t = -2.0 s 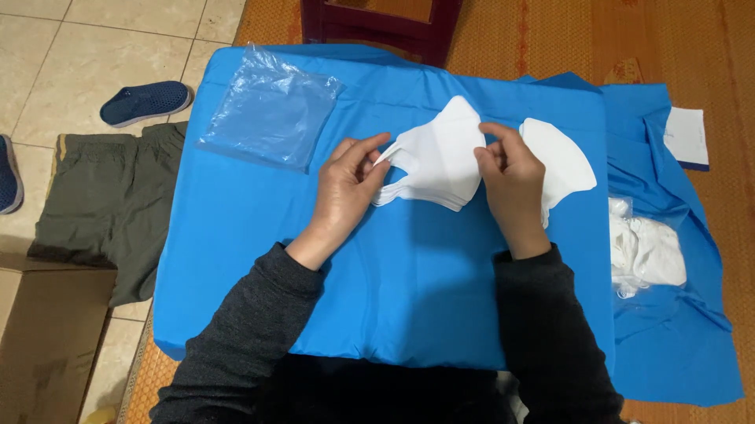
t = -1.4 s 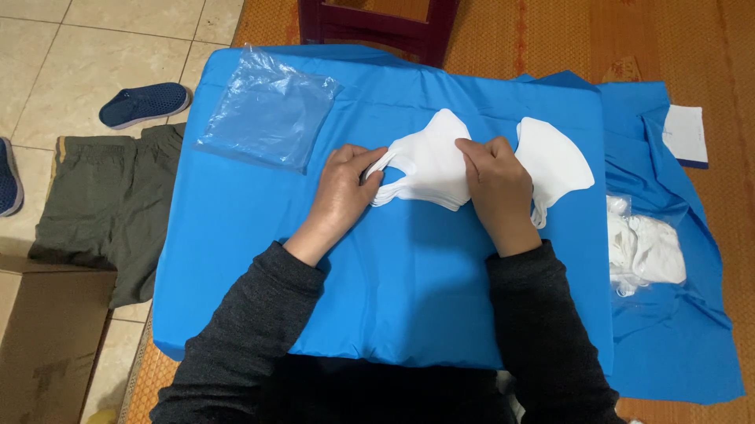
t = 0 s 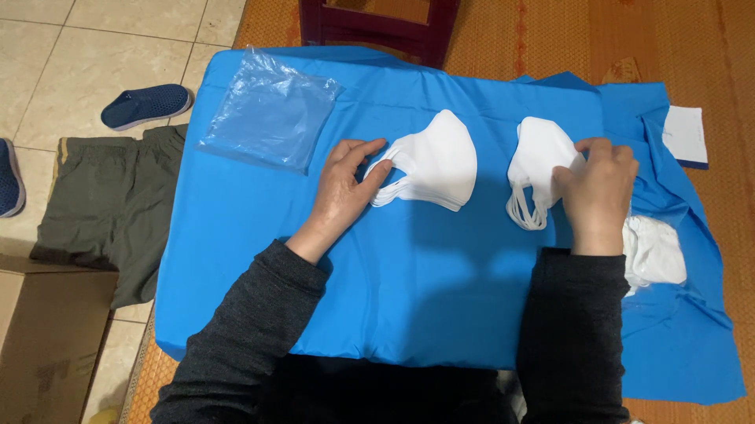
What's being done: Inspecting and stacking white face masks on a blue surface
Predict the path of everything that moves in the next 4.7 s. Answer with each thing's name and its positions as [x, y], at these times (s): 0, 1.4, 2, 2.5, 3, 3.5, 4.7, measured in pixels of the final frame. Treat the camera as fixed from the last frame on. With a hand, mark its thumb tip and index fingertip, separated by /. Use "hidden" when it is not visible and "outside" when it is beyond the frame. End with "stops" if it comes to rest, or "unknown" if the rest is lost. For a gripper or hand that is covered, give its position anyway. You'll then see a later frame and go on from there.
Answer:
white face mask: [545, 155] [436, 153] [433, 156] [439, 157] [439, 157] [439, 157] hidden
white face mask: hidden [549, 158] [549, 158] [549, 158] [544, 157] [543, 157] [451, 139]
left hand: [386, 163]/[384, 141] [384, 163]/[385, 136] [377, 178]/[388, 150] [387, 164]/[382, 136] [386, 163]/[382, 138] [385, 164]/[383, 138] [387, 161]/[386, 125]
right hand: [565, 173]/[581, 149] [470, 158]/[469, 140] [467, 166]/[458, 151] [557, 161]/[585, 128] [557, 173]/[579, 144] [578, 165]/[579, 150] [483, 153]/[496, 124]

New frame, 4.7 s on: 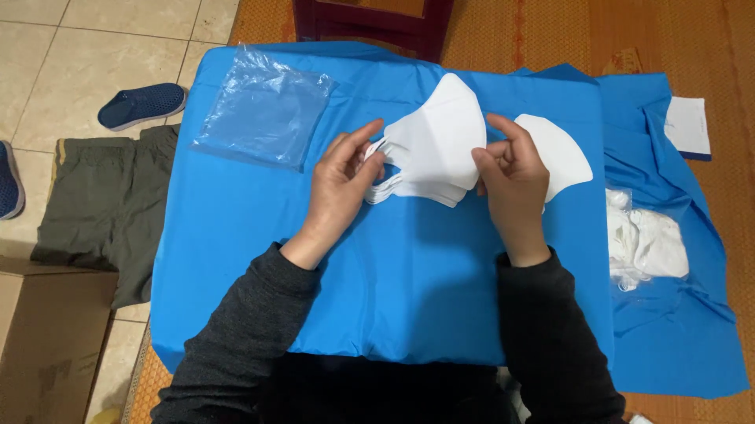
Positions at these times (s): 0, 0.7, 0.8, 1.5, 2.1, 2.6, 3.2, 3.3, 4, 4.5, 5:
white face mask: [441, 137] [428, 151] [426, 152] [431, 151] [431, 151] [431, 151] [431, 151] hidden hidden hidden hidden
white face mask: [557, 154] [557, 154] [557, 154] [557, 154] [557, 154] [533, 155] [444, 170] [416, 167] [424, 147] [424, 155] [429, 152]
left hand: [381, 159]/[379, 122] [377, 168]/[379, 138] [375, 170]/[383, 141] [385, 165]/[378, 136] [381, 160]/[378, 135] [381, 161]/[381, 137] [430, 218]/[413, 135] [422, 198]/[415, 146] [381, 155]/[376, 120] [385, 168]/[386, 138] [382, 167]/[381, 140]
right hand: [478, 149]/[491, 120] [465, 158]/[458, 139] [465, 160]/[456, 144] [538, 151]/[550, 125] [550, 172]/[572, 159] [549, 173]/[561, 150] [482, 175]/[491, 139] [453, 177]/[465, 131] [469, 153]/[466, 137] [457, 162]/[460, 144] [477, 161]/[480, 134]

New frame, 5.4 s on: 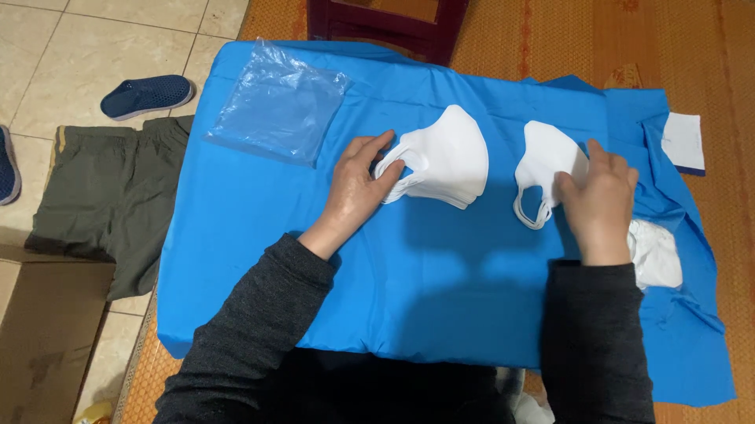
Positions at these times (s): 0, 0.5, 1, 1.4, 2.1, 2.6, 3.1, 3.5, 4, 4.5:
white face mask: [551, 160] [553, 157] [556, 156] [520, 147] [447, 146] stops
left hand: [399, 163]/[392, 132] [397, 162]/[392, 133] [399, 160]/[394, 130] [423, 187]/[416, 124] [393, 161]/[398, 130] [393, 168]/[393, 136] [395, 167]/[391, 134] [397, 158]/[391, 129] stops
right hand: [562, 175]/[592, 140] [561, 180]/[590, 141] [593, 158]/[598, 154] [566, 155]/[569, 146] [482, 153]/[486, 125] [470, 158]/[490, 121] [492, 158]/[510, 122] [560, 180]/[586, 140] stops

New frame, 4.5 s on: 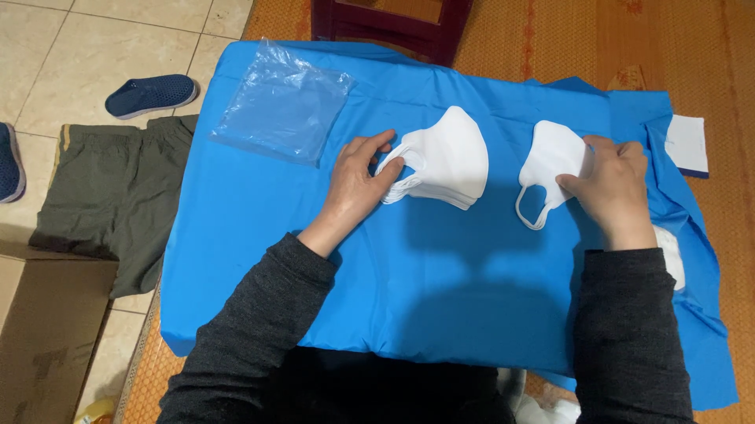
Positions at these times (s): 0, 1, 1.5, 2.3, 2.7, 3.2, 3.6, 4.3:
white face mask: [556, 159] [523, 166] [458, 142] [452, 146] [452, 146] [452, 146] [452, 146] hidden
white face mask: hidden [555, 164] [555, 164] [555, 164] [555, 164] [552, 177] [500, 172] [456, 144]
left hand: [398, 160]/[394, 132] [421, 183]/[418, 124] [396, 158]/[395, 120] [401, 158]/[393, 125] [401, 158]/[397, 127] [405, 161]/[404, 130] [436, 211]/[430, 129] [395, 152]/[394, 117]
right hand: [559, 181]/[586, 139] [562, 160]/[572, 148] [498, 146]/[504, 114] [562, 163]/[569, 131] [568, 178]/[588, 134] [590, 169]/[589, 161] [547, 167]/[551, 162] [496, 146]/[493, 124]

